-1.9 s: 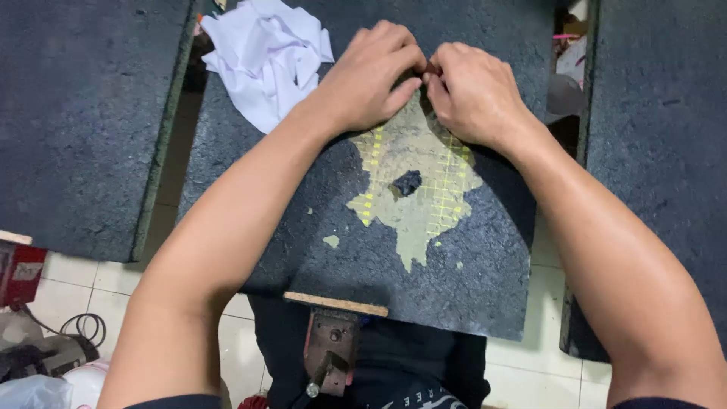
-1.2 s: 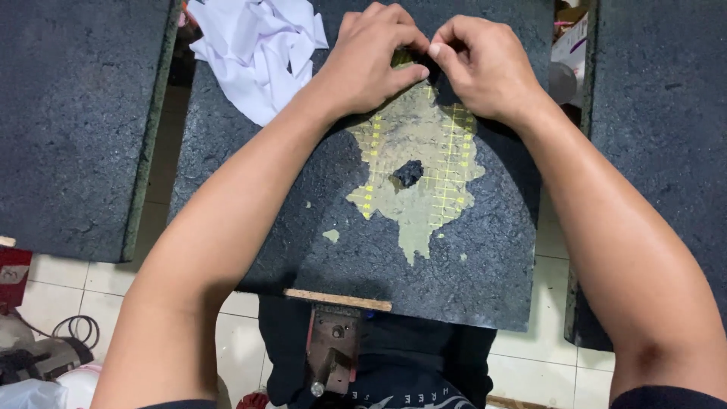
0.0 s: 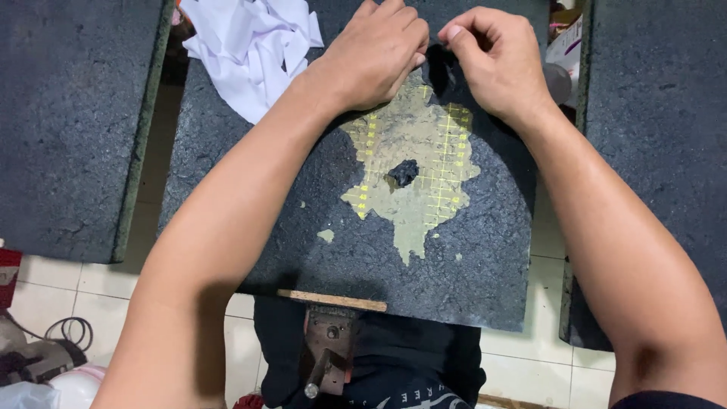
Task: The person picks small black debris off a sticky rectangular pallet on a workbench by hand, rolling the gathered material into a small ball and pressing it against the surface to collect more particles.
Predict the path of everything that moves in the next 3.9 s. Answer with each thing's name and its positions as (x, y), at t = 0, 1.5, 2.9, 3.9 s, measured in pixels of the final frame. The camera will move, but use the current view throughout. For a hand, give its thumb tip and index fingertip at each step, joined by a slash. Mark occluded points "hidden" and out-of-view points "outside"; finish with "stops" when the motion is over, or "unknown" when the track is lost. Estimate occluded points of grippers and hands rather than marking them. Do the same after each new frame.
left hand: (421, 57)/(415, 51) (409, 73)/(406, 59) (466, 54)/(467, 60) (438, 190)/(447, 120)
right hand: (452, 27)/(443, 38) (425, 60)/(426, 61) (409, 189)/(406, 164) (503, 88)/(490, 70)

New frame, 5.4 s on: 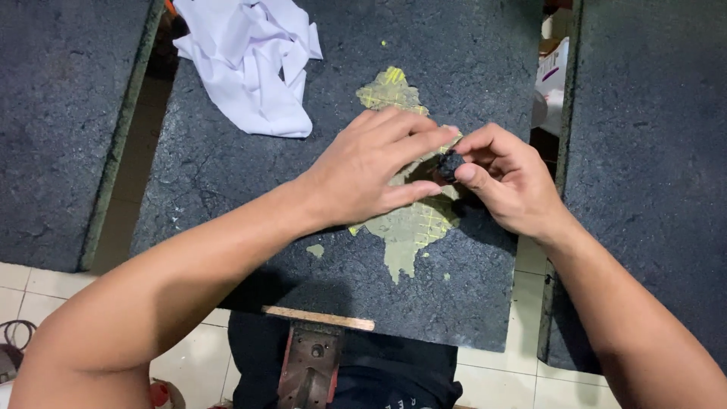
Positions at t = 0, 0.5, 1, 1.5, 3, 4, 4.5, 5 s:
small black ball of debris: (450, 165) (448, 165) (445, 164) (439, 171) (406, 169) (403, 196) stops
left hand: (437, 192)/(453, 134) (436, 160)/(455, 150) (426, 174)/(456, 142) (436, 190)/(462, 151) (400, 163)/(412, 101) (398, 85)/(373, 56) (380, 74)/(359, 75) (366, 67)/(346, 67)
right hand: (460, 171)/(459, 157) (512, 125)/(460, 110) (462, 173)/(434, 165) (449, 175)/(433, 168) (425, 198)/(402, 179) (449, 161)/(446, 137) stops

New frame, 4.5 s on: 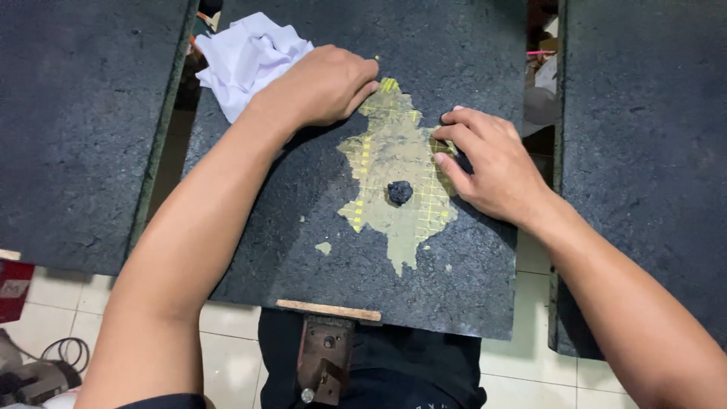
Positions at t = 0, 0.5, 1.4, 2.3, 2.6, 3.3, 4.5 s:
left hand: (375, 85)/(356, 87) (362, 80)/(344, 82) (375, 78)/(354, 81) (377, 83)/(351, 87) (367, 80)/(337, 85) (368, 68)/(327, 79) (370, 72)/(338, 84)

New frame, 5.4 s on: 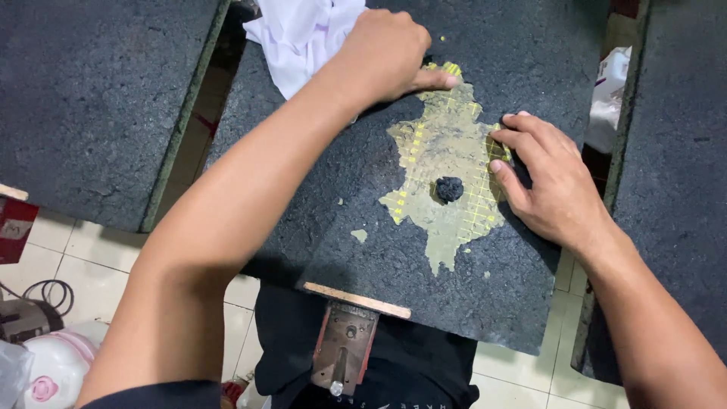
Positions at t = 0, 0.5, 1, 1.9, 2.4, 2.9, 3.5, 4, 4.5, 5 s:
left hand: (459, 84)/(404, 62) (424, 59)/(394, 66) (452, 30)/(398, 57) (427, 55)/(390, 67) (413, 54)/(381, 64) (450, 46)/(390, 42) (427, 59)/(394, 67) (422, 60)/(382, 74) (451, 73)/(384, 63) (423, 68)/(393, 73)

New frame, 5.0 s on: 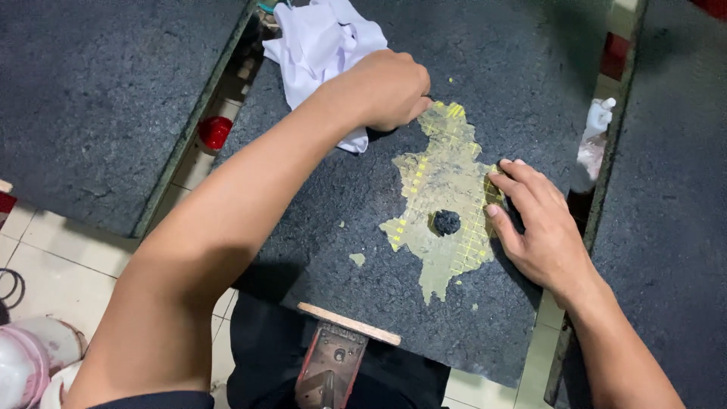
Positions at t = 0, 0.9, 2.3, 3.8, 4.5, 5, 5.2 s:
small black ball of debris: (446, 223) (446, 223) (446, 223) (510, 195) (517, 179) (520, 171) (523, 171)
left hand: (428, 103)/(399, 104) (407, 86)/(370, 92) (488, 174)/(471, 162) (502, 190)/(537, 125) (524, 199)/(518, 175) (523, 188)/(518, 167) (518, 191)/(522, 165)
right hand: (493, 209)/(492, 177) (493, 211)/(492, 176) (487, 231)/(487, 228) (521, 191)/(520, 191) (557, 175)/(527, 172) (579, 167)/(532, 166) (569, 168)/(535, 165)

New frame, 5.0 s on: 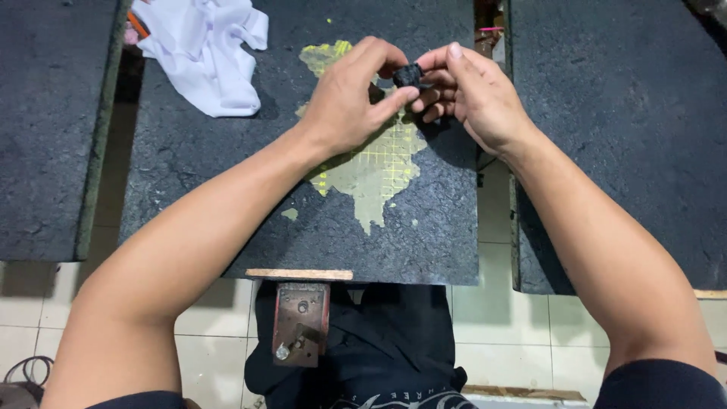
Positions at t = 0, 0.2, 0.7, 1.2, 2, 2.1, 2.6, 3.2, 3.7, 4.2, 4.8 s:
small black ball of debris: (408, 76) (412, 76) (386, 73) (368, 87) (371, 127) stops
left hand: (415, 91)/(402, 72) (412, 95)/(406, 69) (378, 85)/(383, 66) (359, 90)/(362, 74) (358, 83)/(362, 75) (358, 84)/(362, 78) (358, 69)/(353, 77) (356, 71)/(355, 75) (360, 69)/(359, 75) (359, 71)/(356, 76) (362, 75)/(361, 79)
right hand: (451, 49)/(418, 68) (446, 55)/(422, 66) (451, 50)/(437, 45) (436, 56)/(425, 63) (405, 79)/(402, 80) (402, 81)/(399, 79) (389, 85)/(387, 85) (384, 82)/(388, 73) (391, 65)/(376, 50) (381, 78)/(383, 75) (384, 74)/(384, 72)

